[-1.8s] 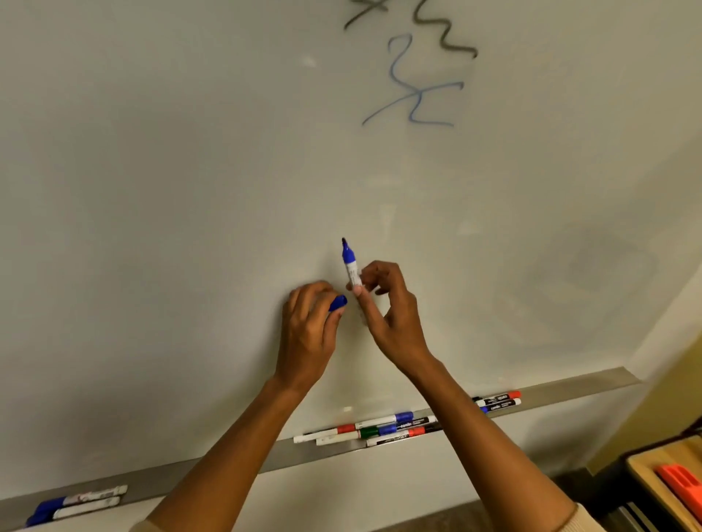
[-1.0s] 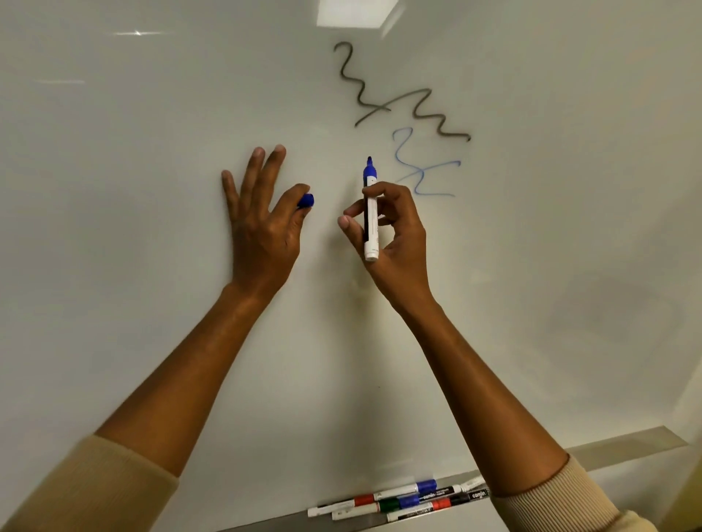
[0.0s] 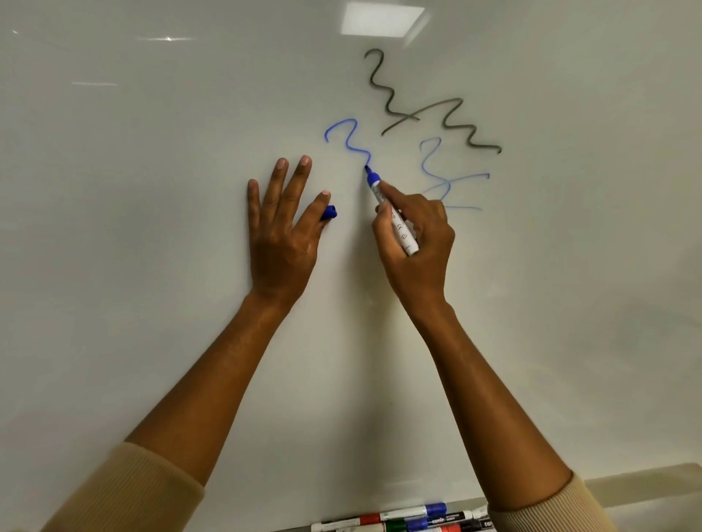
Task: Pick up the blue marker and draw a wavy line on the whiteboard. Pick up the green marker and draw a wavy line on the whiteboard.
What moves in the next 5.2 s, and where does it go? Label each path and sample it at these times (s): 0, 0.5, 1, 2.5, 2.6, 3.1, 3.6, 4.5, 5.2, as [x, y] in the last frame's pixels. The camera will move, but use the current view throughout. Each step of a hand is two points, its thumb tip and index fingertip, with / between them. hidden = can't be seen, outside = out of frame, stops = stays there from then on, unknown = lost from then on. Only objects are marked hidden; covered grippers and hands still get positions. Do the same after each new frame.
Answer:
blue marker: [392, 213] [424, 276] [377, 354] [123, 522] outside outside outside outside outside
blue marker cap: [329, 213] [340, 264] [310, 334] [83, 527] outside outside outside stops
left hand: [325, 212]/[323, 189] [342, 270]/[338, 249] [314, 342]/[311, 320] outside/[93, 525] outside outside outside outside/[234, 530] outside/[317, 529]
right hand: [389, 206]/[386, 186] [421, 268]/[408, 260] [401, 329]/[361, 335] [136, 518]/[139, 525] [136, 531]/outside outside outside outside outside/[370, 526]

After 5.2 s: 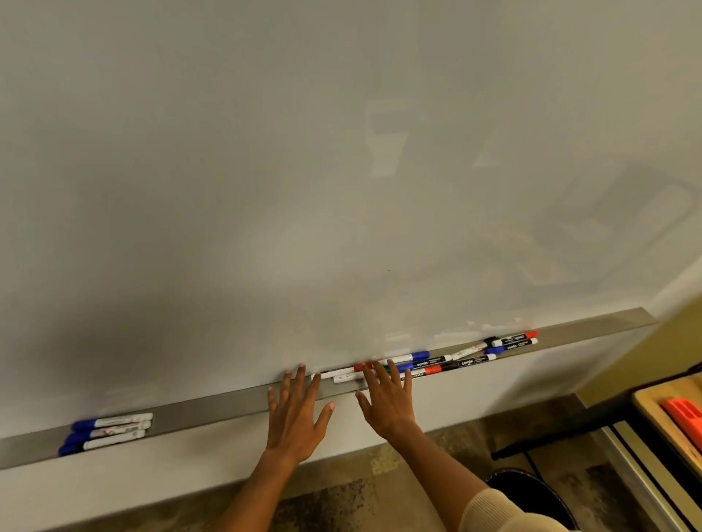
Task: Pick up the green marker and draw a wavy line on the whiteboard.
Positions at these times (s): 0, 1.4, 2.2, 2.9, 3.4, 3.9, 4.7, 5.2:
green marker: [355, 376] [341, 367] [457, 339] [391, 81] [364, 7] [385, 63] [461, 240] [427, 314]
green marker cap: hidden [320, 384] [301, 360] [315, 87] [323, 87] [320, 88] [376, 214] [381, 309]
left hand: [331, 400]/[317, 378] [320, 392]/[322, 384] [286, 372]/[295, 371] [289, 86]/[291, 72] [304, 67]/[308, 30] [308, 74]/[312, 35] [377, 220]/[375, 206] [388, 322]/[395, 317]
right hand: [356, 393]/[363, 372] [333, 362]/[337, 379] [461, 326]/[438, 331] [366, 69]/[375, 39] [352, 2]/outside [378, 66]/[382, 26] [499, 214]/[444, 216] [454, 290]/[424, 310]

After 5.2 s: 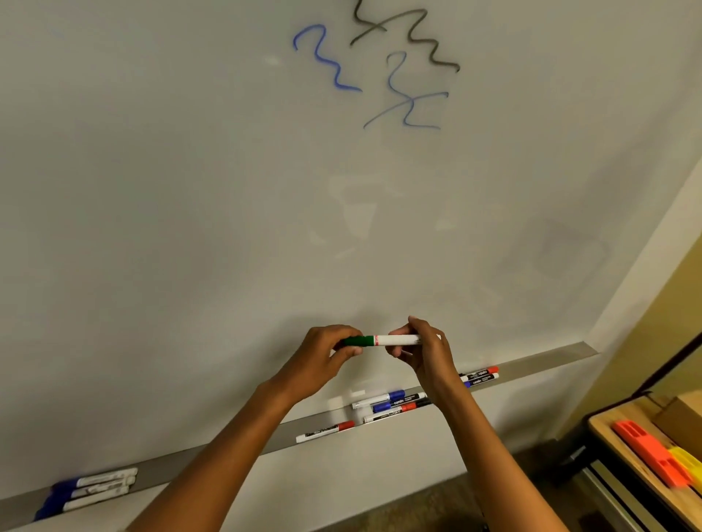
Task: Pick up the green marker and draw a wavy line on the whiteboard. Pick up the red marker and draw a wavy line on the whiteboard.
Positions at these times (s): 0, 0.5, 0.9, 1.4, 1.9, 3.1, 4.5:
green marker: [391, 340] [353, 368] [340, 379] [419, 425] [520, 505] hidden hidden
green marker cap: [355, 341] [322, 368] [311, 378] [411, 398] [531, 476] hidden hidden
red marker: [325, 432] [325, 432] [325, 432] [325, 432] [325, 432] [325, 432] [309, 435]
left hand: [360, 347]/[365, 343] [344, 366]/[341, 368] [331, 376]/[329, 379] [380, 439]/[378, 391] [468, 495]/[467, 444] [455, 469]/[442, 425] [262, 466]/[256, 432]
right hand: [410, 320]/[388, 337] [366, 354]/[358, 371] [355, 362]/[340, 385] [407, 417]/[413, 403] [497, 507]/[522, 484] [492, 470]/[511, 444] [325, 437]/[316, 429]

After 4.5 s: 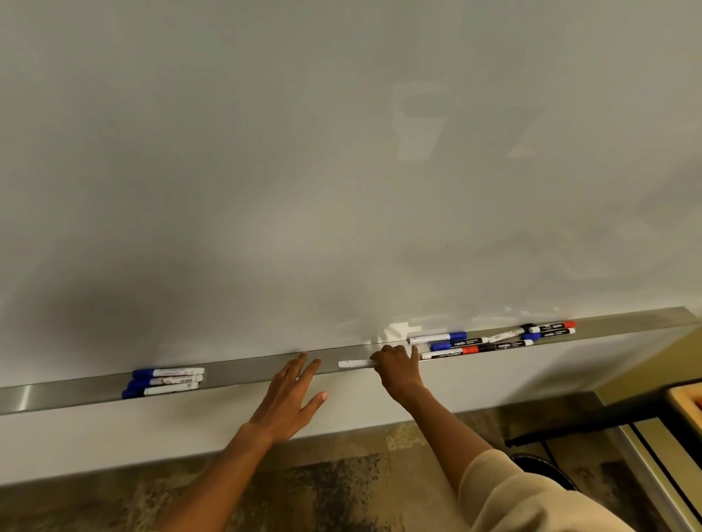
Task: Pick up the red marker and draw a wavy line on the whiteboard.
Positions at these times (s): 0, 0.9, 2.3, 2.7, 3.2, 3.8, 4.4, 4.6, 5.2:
red marker: [365, 363] [475, 310] [636, 152] [587, 48] outside [523, 25] [572, 179] [558, 225] [590, 285]
red marker cap: hidden [441, 320] [470, 144] [429, 21] [418, 12] [417, 12] [440, 155] [459, 201] [518, 279]
left hand: [327, 392]/[317, 355] [450, 333]/[439, 332] [494, 138]/[486, 135] [456, 1]/[443, 8] outside outside [471, 152]/[469, 133] [493, 203]/[493, 183] [563, 287]/[563, 290]
right hand: [382, 367]/[372, 358] [475, 295]/[454, 315] [649, 131]/[615, 132] [602, 21]/[572, 9] outside [527, 15]/outside [611, 151]/[563, 152] [597, 199]/[546, 205] [611, 266]/[580, 282]

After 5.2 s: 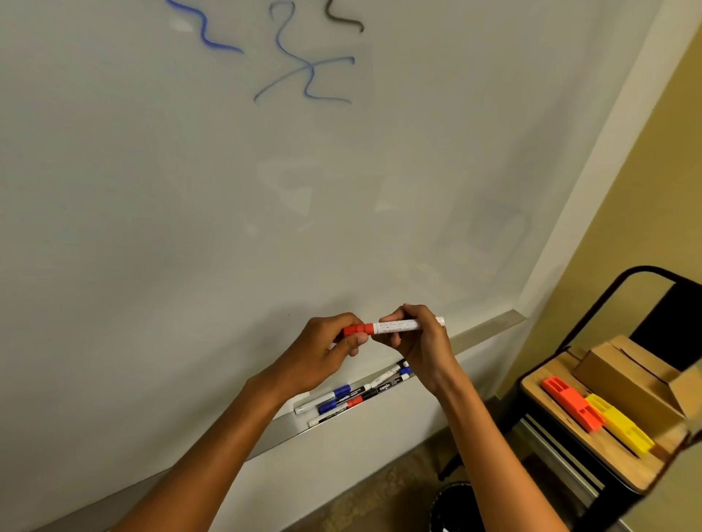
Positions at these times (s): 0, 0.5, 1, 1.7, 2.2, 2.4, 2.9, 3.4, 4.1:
red marker: [393, 326] [437, 352] [484, 400] [534, 481] hidden hidden hidden hidden hidden
red marker cap: [354, 330] [404, 350] [459, 389] [539, 457] hidden hidden hidden hidden hidden
red marker: [335, 411] [335, 411] [335, 411] [335, 411] [335, 411] [335, 411] [335, 411] [331, 415] [303, 391]
left hand: [366, 335]/[369, 337] [430, 348]/[419, 355] [456, 399]/[442, 367] [499, 472]/[483, 429] [466, 455]/[450, 415] [437, 449]/[419, 411] [346, 443]/[326, 409] [299, 462]/[277, 428] [284, 440]/[271, 408]
right hand: [402, 307]/[381, 326] [439, 337]/[432, 355] [493, 381]/[472, 390] [514, 483]/[543, 458] [487, 459]/[511, 432] [451, 444]/[469, 412] [357, 427]/[355, 396] [343, 425]/[330, 408] [305, 399]/[302, 386]

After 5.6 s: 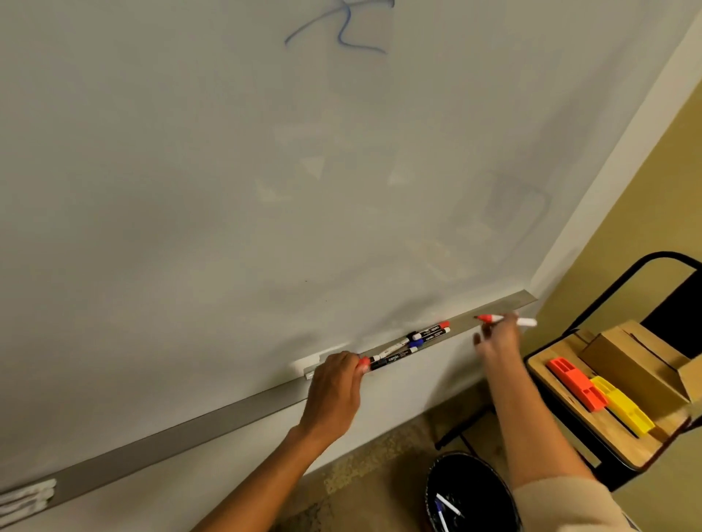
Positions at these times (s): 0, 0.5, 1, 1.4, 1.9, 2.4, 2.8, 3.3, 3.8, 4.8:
red marker: [507, 320] [414, 218] [302, 98] [251, 53] [290, 114] [362, 188] [395, 270] [435, 326] [489, 372] [546, 468]
red marker cap: [363, 363] [323, 211] [226, 114] [239, 121] [235, 120] [273, 183] [342, 266] [391, 327] [443, 371] [539, 446]
left hand: [364, 360]/[362, 374] [324, 210]/[321, 207] [224, 100]/[216, 82] [224, 101]/[217, 71] [228, 103]/[214, 69] [279, 182]/[278, 165] [350, 268]/[358, 252] [429, 325]/[422, 331] [482, 371]/[475, 376] [491, 451]/[476, 412]
right hand: [504, 310]/[489, 314] [398, 209]/[401, 210] [288, 92]/[287, 59] [254, 57]/[250, 10] [291, 115]/[286, 81] [384, 168]/[342, 170] [413, 241]/[377, 258] [440, 307]/[431, 326] [492, 359]/[486, 374] [522, 475]/[552, 447]

